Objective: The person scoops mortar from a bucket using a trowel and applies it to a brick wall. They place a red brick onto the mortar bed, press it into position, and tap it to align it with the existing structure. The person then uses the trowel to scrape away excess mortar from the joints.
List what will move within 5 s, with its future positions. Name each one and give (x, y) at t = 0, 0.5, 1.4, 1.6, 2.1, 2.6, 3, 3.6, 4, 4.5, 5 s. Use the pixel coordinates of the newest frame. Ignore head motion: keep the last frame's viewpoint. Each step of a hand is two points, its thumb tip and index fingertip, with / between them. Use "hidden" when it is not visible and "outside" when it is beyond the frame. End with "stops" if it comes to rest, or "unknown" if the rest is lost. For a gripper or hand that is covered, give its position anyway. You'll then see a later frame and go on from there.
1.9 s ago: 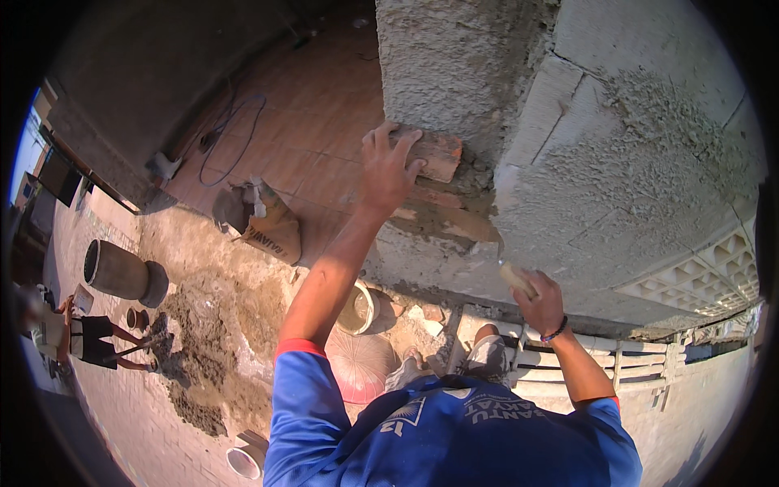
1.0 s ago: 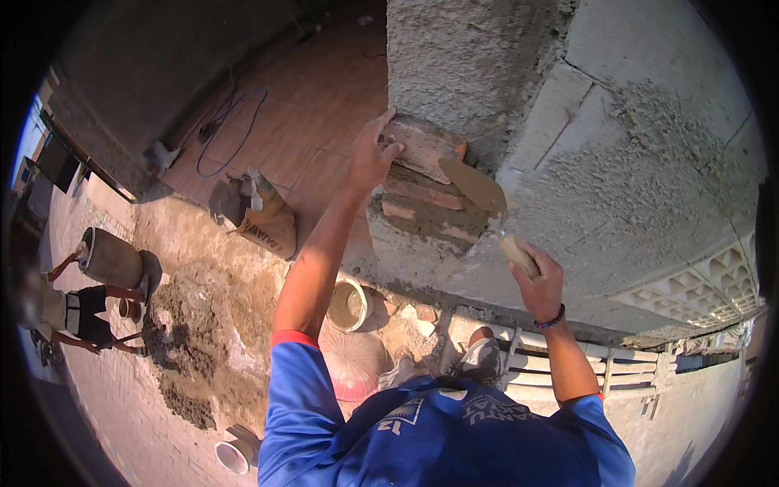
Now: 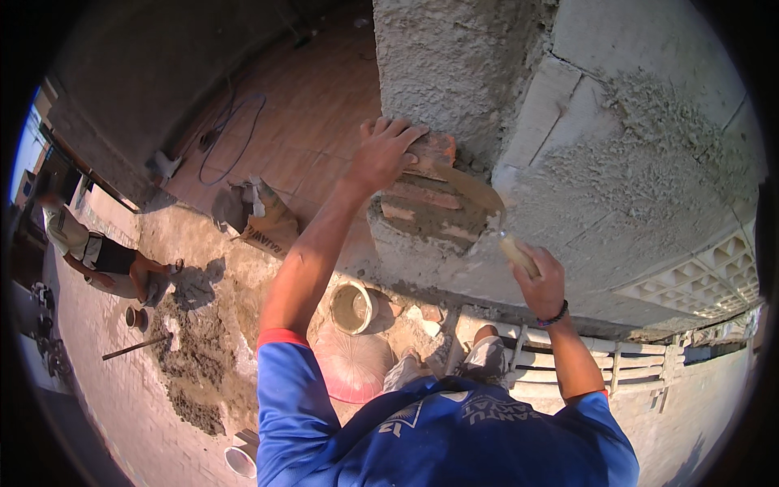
trowel with wooden handle: (489, 200) (501, 206) (442, 210) (445, 200) (438, 192) (446, 197) (452, 195) (463, 203) (475, 205) (489, 207) (490, 204)
red brick: (421, 153) (416, 150) (380, 128) (377, 135) (375, 140) (372, 151) (376, 158) (395, 157) (411, 154) (424, 150) (424, 154)
left hand: (411, 160)/(423, 130) (403, 156)/(412, 125) (360, 140)/(367, 103) (360, 149)/(365, 112) (362, 151)/(369, 119) (359, 161)/(365, 128) (363, 168)/(370, 136) (383, 167)/(392, 136) (402, 162)/(412, 133) (414, 156)/(425, 128) (411, 156)/(424, 130)
right hand: (516, 266)/(520, 244) (523, 274)/(529, 253) (493, 228)/(472, 209) (492, 215)/(476, 197) (481, 208)/(464, 193) (484, 206)/(469, 191) (485, 215)/(471, 200) (501, 252)/(487, 231) (517, 258)/(505, 237) (551, 255)/(535, 234) (557, 250)/(543, 230)

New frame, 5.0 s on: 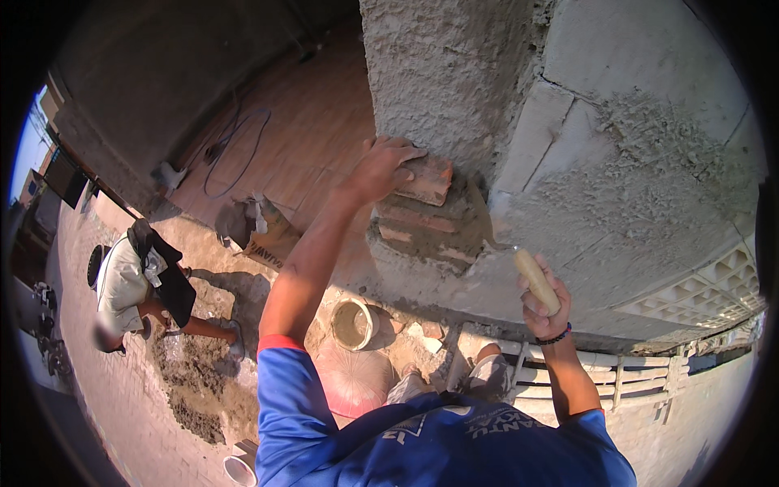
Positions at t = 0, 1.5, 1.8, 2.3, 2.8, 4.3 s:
trowel with wooden handle: (486, 228) (484, 233) (484, 234) (476, 253) (476, 237) (463, 231)
left hand: (407, 180)/(420, 153) (405, 191)/(407, 159) (406, 190)/(406, 157) (407, 191)/(405, 159) (408, 188)/(405, 157) (401, 175)/(407, 151)
right hand: (552, 273)/(538, 254) (552, 269)/(538, 251) (553, 270)/(538, 253) (508, 314)/(502, 280) (501, 279)/(490, 250) (490, 267)/(478, 240)

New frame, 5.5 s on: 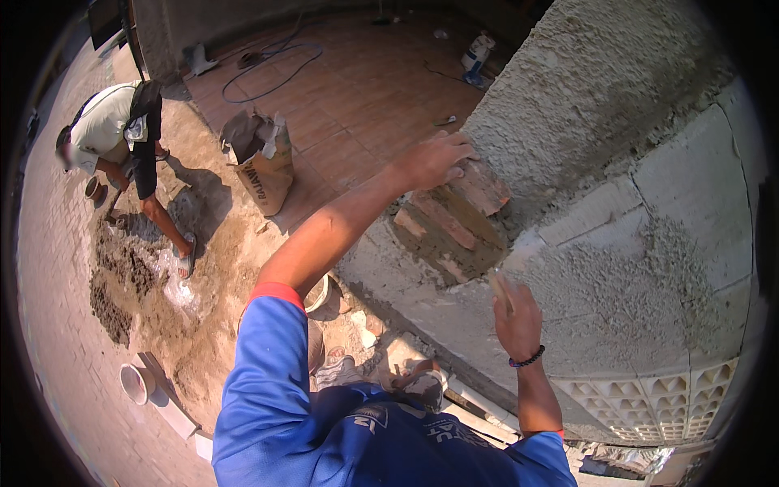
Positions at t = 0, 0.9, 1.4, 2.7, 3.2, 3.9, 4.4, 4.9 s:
trowel with wooden handle: (489, 256) (506, 254) (507, 251) (512, 257) (514, 256) (501, 262) stops
right hand: (499, 302)/(500, 273) (519, 312)/(517, 288) (518, 313)/(519, 288) (509, 322)/(518, 301) (501, 322)/(511, 304) stops

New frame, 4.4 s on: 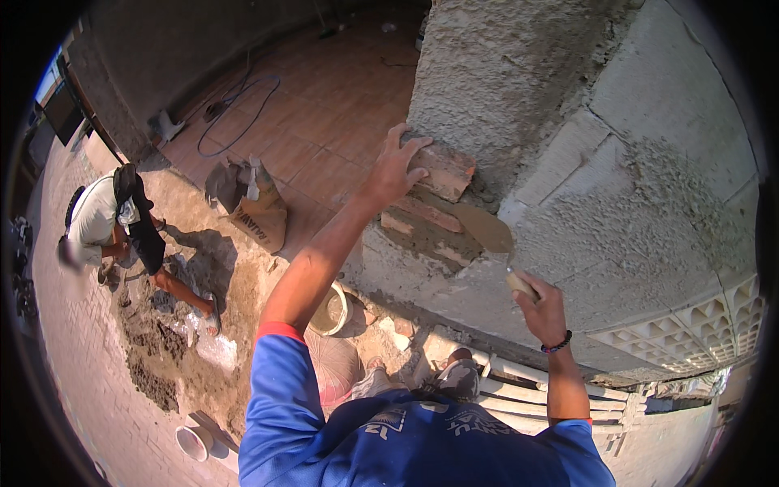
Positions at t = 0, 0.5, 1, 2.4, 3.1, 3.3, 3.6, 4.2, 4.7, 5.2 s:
trowel with wooden handle: (494, 236) (493, 241) (486, 238) (493, 232) (493, 233) (494, 231) (493, 233) (472, 246) (498, 231) (448, 255)
left hand: (422, 173)/(426, 140) (423, 174)/(427, 139) (425, 173)/(434, 141) (409, 167)/(399, 121) (416, 177)/(412, 131) (424, 177)/(428, 137) (429, 178)/(436, 139) (431, 175)/(437, 136) (431, 174)/(436, 136) (431, 176)/(438, 143)
right hand: (517, 295)/(518, 273) (514, 300)/(515, 278) (508, 296)/(509, 274) (516, 293)/(518, 271) (515, 293)/(518, 273) (516, 293)/(518, 272) (514, 295)/(516, 275) (497, 300)/(497, 277) (516, 294)/(518, 272) (468, 306)/(467, 282)

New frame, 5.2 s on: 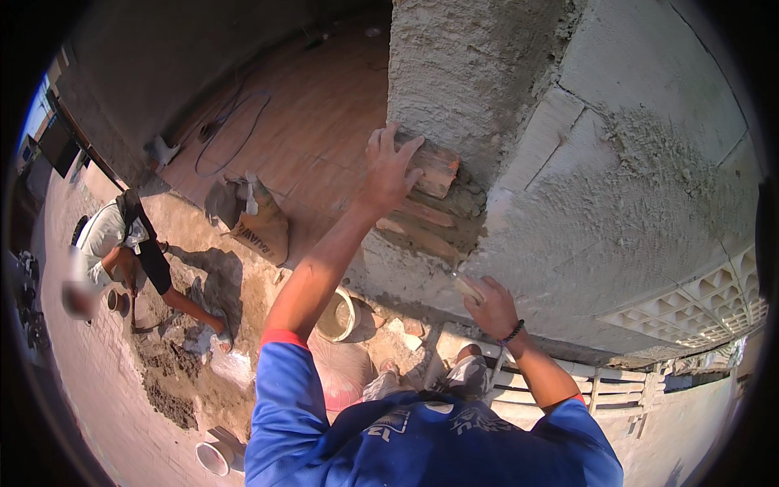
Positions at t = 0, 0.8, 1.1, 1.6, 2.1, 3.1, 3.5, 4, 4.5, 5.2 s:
trowel with wooden handle: (443, 250) (485, 263) (484, 264) (471, 290) (464, 288) (464, 292) (457, 300) (446, 298) (454, 296) (535, 209)
left hand: (418, 173)/(421, 140) (415, 173)/(419, 145) (417, 171)/(420, 143) (416, 171)/(418, 141) (418, 170)/(418, 140) (330, 235)/(315, 232) (369, 337)/(363, 339) (397, 328)/(390, 331) (408, 338)/(402, 339) (376, 185)/(361, 171)
right hand: (468, 299)/(464, 275) (521, 316)/(515, 286) (524, 316)/(519, 284) (508, 337)/(500, 309) (501, 336)/(492, 309) (502, 340)/(493, 313) (498, 342)/(490, 316) (488, 340)/(486, 315) (487, 342)/(491, 312) (512, 291)/(521, 276)

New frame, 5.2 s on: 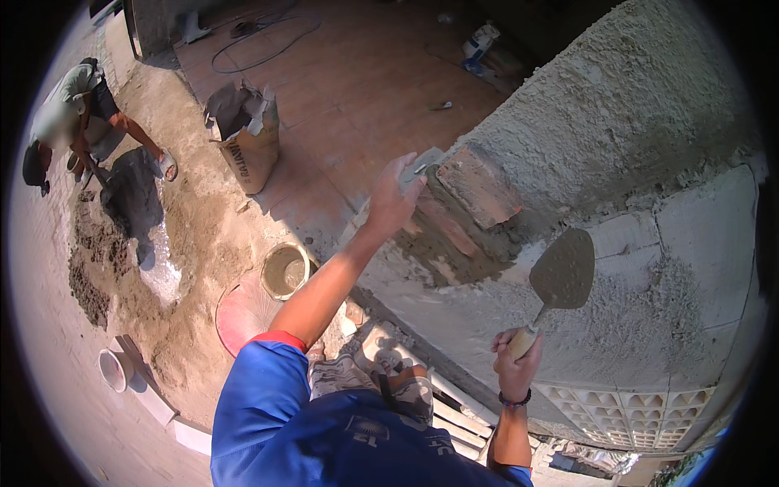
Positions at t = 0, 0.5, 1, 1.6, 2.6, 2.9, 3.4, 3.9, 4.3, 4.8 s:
trowel with wooden handle: (556, 282) (555, 170) (576, 189) (562, 181) (476, 282) (462, 273) (485, 265) (490, 256) (486, 256) (477, 255)
left hand: (423, 180)/(413, 156) (458, 161)/(459, 143) (455, 153)/(457, 139) (458, 156)/(461, 138) (459, 163)/(468, 138) (459, 162)/(468, 137) (460, 161)/(467, 136) (459, 162)/(467, 138) (460, 167)/(470, 143) (461, 167)/(473, 142)
right hand: (501, 343)/(515, 333) (504, 222)/(523, 211) (501, 217)/(517, 209) (501, 221)/(517, 209) (476, 344)/(486, 319) (472, 324)/(477, 297) (492, 312)/(497, 281) (499, 303)/(504, 276) (487, 314)/(494, 288) (477, 312)/(485, 284)

